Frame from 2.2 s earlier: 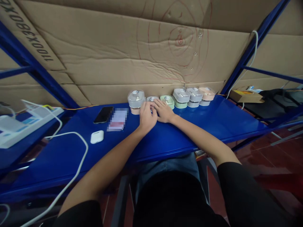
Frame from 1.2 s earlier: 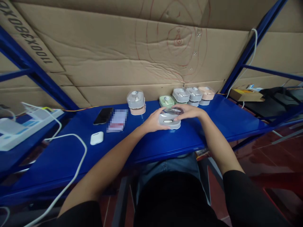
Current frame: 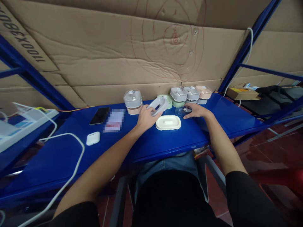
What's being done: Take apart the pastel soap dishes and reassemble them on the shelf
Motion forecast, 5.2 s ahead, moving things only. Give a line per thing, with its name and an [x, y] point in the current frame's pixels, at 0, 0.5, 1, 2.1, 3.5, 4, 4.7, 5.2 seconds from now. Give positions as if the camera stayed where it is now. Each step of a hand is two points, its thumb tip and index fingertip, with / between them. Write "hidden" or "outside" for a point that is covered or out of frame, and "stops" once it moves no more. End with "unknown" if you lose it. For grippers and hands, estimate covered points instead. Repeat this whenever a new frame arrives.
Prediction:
grey soap dish tray: [158, 105] [171, 121] [170, 120] [167, 104] [165, 96] stops
clear soap dish lid: [184, 111] [184, 110] [178, 112] [168, 100] [165, 93] stops
grey soap dish tray: [133, 100] [133, 100] [133, 100] [133, 100] [132, 100] [163, 105] [168, 119] [165, 111]
clear soap dish lid: [133, 96] [133, 96] [133, 96] [133, 96] [131, 96] [163, 101] [169, 109] [182, 109]
cream soap dish base: hidden hidden hidden hidden hidden [160, 110] [168, 124] [168, 124]
left hand: [161, 113]/[156, 113] [169, 130]/[169, 122] [170, 130]/[164, 108] [162, 121]/[156, 112] [161, 122]/[163, 115] [150, 100]/[155, 103] [168, 128]/[164, 107] [164, 116]/[163, 114]
right hand: [183, 119]/[181, 107] [183, 118]/[181, 107] [176, 121]/[171, 107] [165, 112]/[169, 96] [139, 105]/[132, 99] [168, 111]/[169, 100] [171, 114]/[169, 106] [181, 115]/[182, 107]

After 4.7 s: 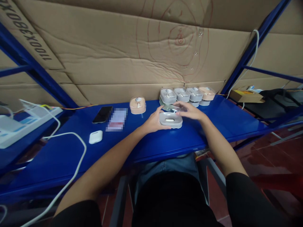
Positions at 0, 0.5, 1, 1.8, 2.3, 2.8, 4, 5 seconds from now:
grey soap dish tray: [170, 120] [168, 112] [163, 111] [173, 120] [171, 120] [170, 120] [160, 119] [153, 104]
clear soap dish lid: [172, 110] [185, 110] [185, 112] [184, 109] [172, 115] [170, 116] [160, 115] [153, 101]
peach soap dish tray: [138, 107] [138, 107] [138, 107] [138, 107] [138, 107] [138, 107] [140, 105] [145, 119]
clear soap dish lid: [138, 102] [138, 102] [138, 102] [138, 102] [138, 102] [138, 102] [139, 101] [147, 113]
left hand: [171, 128]/[167, 107] [167, 117]/[166, 114] [165, 116]/[161, 116] [170, 129]/[171, 113] [171, 131]/[164, 105] [170, 129]/[167, 110] [148, 106]/[140, 102] [152, 123]/[142, 110]
right hand: [174, 115]/[172, 107] [184, 116]/[184, 108] [185, 120]/[183, 108] [183, 116]/[183, 106] [172, 127]/[167, 111] [172, 129]/[166, 111] [156, 127]/[165, 109] [157, 108]/[158, 105]

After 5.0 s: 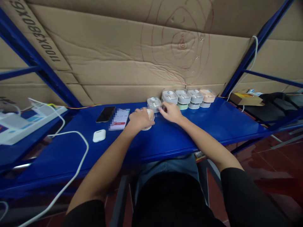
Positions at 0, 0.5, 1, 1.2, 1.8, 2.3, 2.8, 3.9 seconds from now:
peach soap dish tray: [148, 119] [171, 123] [172, 121] [171, 115] [169, 114] [173, 124] stops
clear soap dish lid: [149, 114] [171, 116] [186, 110] [187, 110] [187, 113] [187, 113] [187, 113] [175, 117]
left hand: [153, 123]/[144, 110] [168, 131]/[167, 111] [170, 127]/[172, 123] [167, 117]/[166, 120] [166, 117]/[164, 118] [171, 135]/[167, 128] [170, 132]/[173, 117] [170, 133]/[166, 110]
right hand: [159, 109]/[159, 106] [170, 128]/[163, 110] [185, 116]/[183, 108] [185, 115]/[185, 108] [186, 120]/[184, 109] [185, 120]/[184, 108] [184, 119]/[185, 108] [175, 126]/[170, 110]

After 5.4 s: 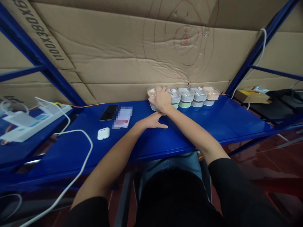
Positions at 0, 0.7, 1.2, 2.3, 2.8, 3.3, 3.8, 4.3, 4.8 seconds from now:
grey soap dish tray: [175, 97] [175, 97] [175, 97] [156, 98] stops
clear soap dish lid: [174, 93] [174, 93] [174, 93] [156, 95] stops
grey soap dish tray: [154, 107] [154, 107] [160, 107] [147, 108] [144, 108] stops
peach soap dish tray: [153, 96] [157, 98] [157, 98] [140, 98] stops
clear soap dish lid: [153, 92] [157, 94] [157, 94] [140, 94] stops
peach soap dish tray: [212, 95] [212, 95] hidden [197, 95] [195, 95] [195, 95] [201, 83] [173, 118] [175, 122]
clear soap dish lid: [212, 91] [212, 91] hidden [197, 91] [195, 91] [195, 91] [203, 77] [173, 113] [188, 108]
cream soap dish base: hidden hidden hidden hidden hidden hidden [199, 87] [175, 124] [178, 125]
green soap dish: [175, 105] [175, 105] [175, 105] [159, 107] stops
green soap dish: [185, 105] [185, 105] [185, 105] [171, 106] stops
grey lidded soap dish: [186, 95] [186, 95] [186, 95] [171, 96] stops
grey lidded soap dish: [199, 94] [199, 94] [199, 94] [184, 95] stops
grey lidded soap dish: [197, 104] [197, 104] [197, 104] [184, 105] stops
grey lidded soap dish: [209, 103] [209, 103] hidden [197, 104] [197, 101] stops
left hand: [167, 128]/[168, 116] [168, 123]/[166, 116] [160, 109]/[152, 95] [143, 98]/[135, 97] [143, 98]/[130, 91] [166, 111]/[166, 109] [168, 112]/[166, 109] [172, 125]/[168, 108] [174, 130]/[176, 117]
right hand: [148, 98]/[157, 90] [165, 90]/[170, 86] unknown

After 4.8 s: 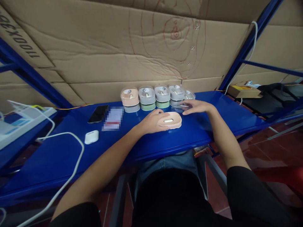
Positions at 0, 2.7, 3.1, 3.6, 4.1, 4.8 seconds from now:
peach soap dish tray: [169, 120] [151, 114] [151, 114] [172, 117] [174, 120] [171, 120]
clear soap dish lid: [182, 106] [187, 112] [187, 111] [187, 109] [188, 109] [174, 116]
left hand: [169, 128]/[170, 115] [154, 121]/[149, 113] [153, 121]/[149, 113] [173, 124]/[173, 117] [173, 130]/[176, 121] [173, 130]/[164, 103]

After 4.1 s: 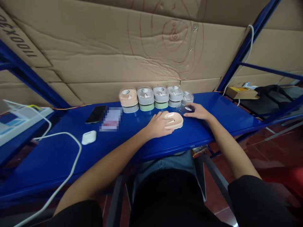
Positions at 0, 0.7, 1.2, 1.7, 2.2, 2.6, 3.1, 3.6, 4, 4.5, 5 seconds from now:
peach soap dish tray: [172, 120] [169, 120] [168, 120] [166, 118] [167, 116] [168, 115] [169, 116] [200, 114] [200, 98] [198, 96] [198, 96]
clear soap dish lid: [187, 110] [172, 117] [169, 117] [167, 116] [168, 115] [168, 114] [169, 115] [200, 111] [200, 94] [197, 93] [197, 93]
grey lidded soap dish: [187, 98] [187, 98] [187, 98] [187, 98] [187, 98] [187, 98] [187, 98] [187, 98] [187, 98] [187, 98] [191, 105]
left hand: [172, 131]/[175, 122] [171, 131]/[162, 104] [170, 129]/[163, 108] [169, 129]/[163, 114] [169, 130]/[163, 111] [169, 130]/[160, 107] [169, 129]/[163, 112] [168, 128]/[164, 113] stops
right hand: [183, 116]/[184, 107] [170, 128]/[165, 112] [169, 126]/[164, 112] [168, 126]/[161, 113] [169, 128]/[161, 112] [168, 127]/[161, 112] [169, 128]/[160, 112] [196, 118]/[195, 106] [202, 93]/[204, 94] [188, 97]/[192, 88] [182, 101]/[189, 97]

